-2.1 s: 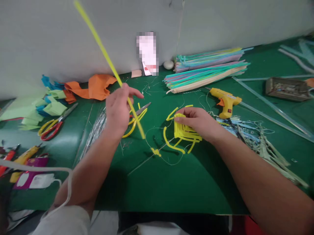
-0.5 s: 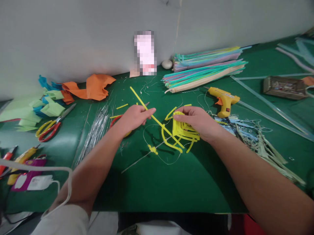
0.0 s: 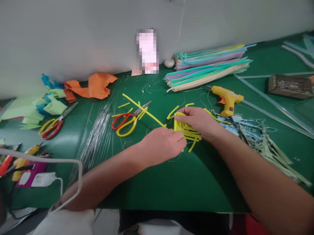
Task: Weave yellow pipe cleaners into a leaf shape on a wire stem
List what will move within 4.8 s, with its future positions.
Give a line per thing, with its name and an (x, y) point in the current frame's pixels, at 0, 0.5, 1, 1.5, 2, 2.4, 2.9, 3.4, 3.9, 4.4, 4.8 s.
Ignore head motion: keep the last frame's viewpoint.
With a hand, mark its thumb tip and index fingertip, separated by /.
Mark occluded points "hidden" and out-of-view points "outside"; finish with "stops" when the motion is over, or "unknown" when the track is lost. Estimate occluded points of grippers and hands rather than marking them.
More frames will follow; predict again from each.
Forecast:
long yellow pipe cleaner: (155, 119) (153, 124) (171, 139) (173, 138) (173, 141) (173, 139) (174, 140) (172, 139) (163, 107) (166, 110) (166, 112)
yellow woven leaf on wire stem: (183, 129) (181, 130) (177, 132) (179, 131) (178, 134) (177, 136) (177, 136) (175, 131) (156, 99) (159, 101) (160, 103)
left hand: (177, 143)/(175, 147) (174, 142)/(174, 143) (205, 179)/(199, 175) (155, 125)/(152, 124) (167, 128)/(165, 123) (171, 125)/(165, 123) (170, 122)/(166, 126) (165, 119)/(162, 120) (141, 98)/(141, 101) (146, 102)/(146, 106) (147, 104)/(146, 108)
right hand: (173, 118)/(175, 119) (171, 120)/(173, 121) (169, 119)/(171, 120) (171, 118)/(173, 119) (169, 123)/(171, 122) (168, 125)/(169, 125) (167, 125)/(169, 126) (170, 117)/(168, 117) (178, 110)/(179, 106) (177, 115)/(179, 109) (176, 118)/(179, 112)

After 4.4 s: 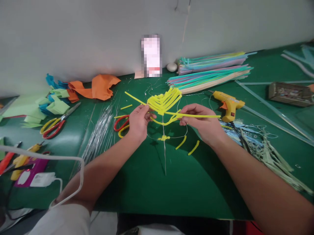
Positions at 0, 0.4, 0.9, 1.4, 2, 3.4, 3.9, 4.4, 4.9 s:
long yellow pipe cleaner: (169, 114) (170, 116) (168, 118) (169, 116) (179, 112) (178, 116) (180, 116) (183, 119) (183, 118)
yellow woven leaf on wire stem: (163, 104) (164, 106) (164, 106) (163, 105) (171, 110) (171, 110) (172, 112) (174, 112) (177, 112)
left hand: (150, 104)/(150, 109) (151, 106)/(150, 111) (151, 106)/(150, 111) (150, 106)/(150, 111) (158, 109)/(158, 112) (152, 104)/(154, 109) (153, 106)/(156, 107) (156, 110)/(157, 106) (159, 116)/(163, 116)
right hand: (180, 118)/(182, 113) (180, 122)/(183, 115) (179, 125)/(178, 120) (179, 123)/(175, 118) (194, 105)/(193, 102) (183, 110)/(184, 110) (175, 116)/(173, 122) (176, 120)/(177, 120) (182, 119)/(192, 103)

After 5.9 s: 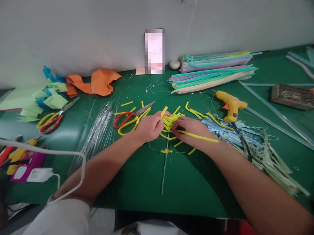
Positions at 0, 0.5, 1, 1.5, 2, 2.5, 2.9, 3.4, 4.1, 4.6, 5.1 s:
long yellow pipe cleaner: (180, 131) (180, 131) (180, 132) (179, 124) (176, 119) (177, 119) (170, 120) (172, 123) (172, 120) (166, 127) (166, 128)
left hand: (163, 121)/(170, 117) (168, 123)/(173, 119) (168, 127)/(169, 127) (172, 126)/(172, 125) (172, 127)/(174, 124) (173, 126)/(176, 122) (172, 123)/(170, 125) (169, 122)/(171, 127) (165, 115)/(163, 117) (171, 124)/(167, 126) (167, 133)/(167, 131)
right hand: (176, 132)/(173, 132) (174, 131)/(172, 131) (178, 132)/(172, 132) (173, 126)/(169, 127) (172, 125)/(168, 126) (171, 125)/(168, 126) (173, 127)/(170, 125) (178, 116)/(176, 118) (177, 120)/(173, 119) (169, 125)/(169, 123) (170, 129)/(170, 127)

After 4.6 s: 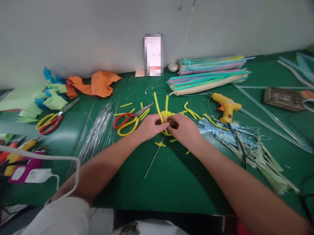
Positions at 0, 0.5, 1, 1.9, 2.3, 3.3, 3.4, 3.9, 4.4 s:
long yellow pipe cleaner: (164, 127) (165, 129) (166, 127) (168, 125) (167, 125) (168, 114) (169, 116) (173, 118) (172, 117)
yellow woven leaf on wire stem: (168, 119) (168, 119) (168, 119) (170, 118) (169, 118) (170, 105) (172, 105) (177, 108) (178, 108)
left hand: (169, 125)/(166, 126) (165, 133)/(165, 131) (167, 130)/(166, 129) (167, 124)/(163, 124) (166, 124)/(163, 124) (166, 115)/(160, 116) (166, 116)/(161, 116) (171, 120)/(166, 120) (171, 116)/(165, 105)
right hand: (168, 126)/(168, 124) (168, 129)/(169, 127) (169, 126)/(168, 125) (176, 130)/(176, 129) (176, 130)/(177, 130) (178, 116)/(190, 97) (175, 117)/(177, 106) (172, 120)/(172, 122) (172, 119)/(172, 120)

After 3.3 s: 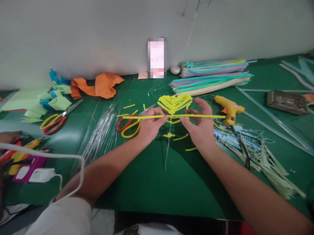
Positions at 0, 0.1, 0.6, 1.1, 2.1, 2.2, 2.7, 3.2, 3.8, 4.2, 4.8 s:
long yellow pipe cleaner: (171, 116) (173, 118) (176, 120) (176, 119) (177, 120) (177, 120) (179, 120) (190, 139) (191, 150) (187, 152) (184, 152)
yellow woven leaf on wire stem: (174, 106) (175, 107) (181, 110) (181, 110) (182, 111) (182, 110) (184, 109) (192, 127) (190, 137) (187, 139) (185, 140)
left hand: (169, 117)/(164, 118) (170, 117)/(164, 117) (175, 122)/(169, 121) (174, 118)/(169, 107) (170, 116)/(167, 106) (170, 116)/(167, 106) (169, 114)/(164, 106) (180, 130)/(179, 120) (181, 133)/(179, 128) (180, 130)/(177, 131) (177, 129)/(174, 130)
right hand: (182, 118)/(194, 99) (178, 119)/(181, 108) (176, 121)/(175, 123) (176, 121)/(175, 122) (175, 122)/(175, 124) (175, 122)/(175, 123) (194, 120)/(182, 117) (193, 121)/(191, 117) (183, 125)/(182, 125) (179, 127)/(179, 128) (178, 127)/(181, 128)

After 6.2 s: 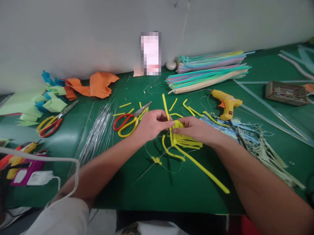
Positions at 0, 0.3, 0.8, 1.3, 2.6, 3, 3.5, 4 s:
long yellow pipe cleaner: (181, 151) (180, 152) (180, 152) (177, 150) (176, 153) (174, 137) (183, 128) (175, 123)
yellow woven leaf on wire stem: (181, 140) (179, 141) (179, 140) (177, 138) (175, 139) (179, 127) (182, 114) (181, 115)
left hand: (176, 124)/(171, 123) (177, 126)/(170, 122) (173, 123)/(171, 122) (172, 122)/(169, 121) (169, 121)/(166, 121) (172, 122)/(174, 117) (180, 123)/(173, 121) (176, 118)/(172, 124)
right hand: (171, 131)/(171, 133) (168, 133)/(170, 134) (169, 132)/(167, 133) (168, 128)/(170, 129) (168, 128)/(170, 131) (178, 119)/(179, 119) (183, 122)/(177, 123) (177, 126)/(173, 127)

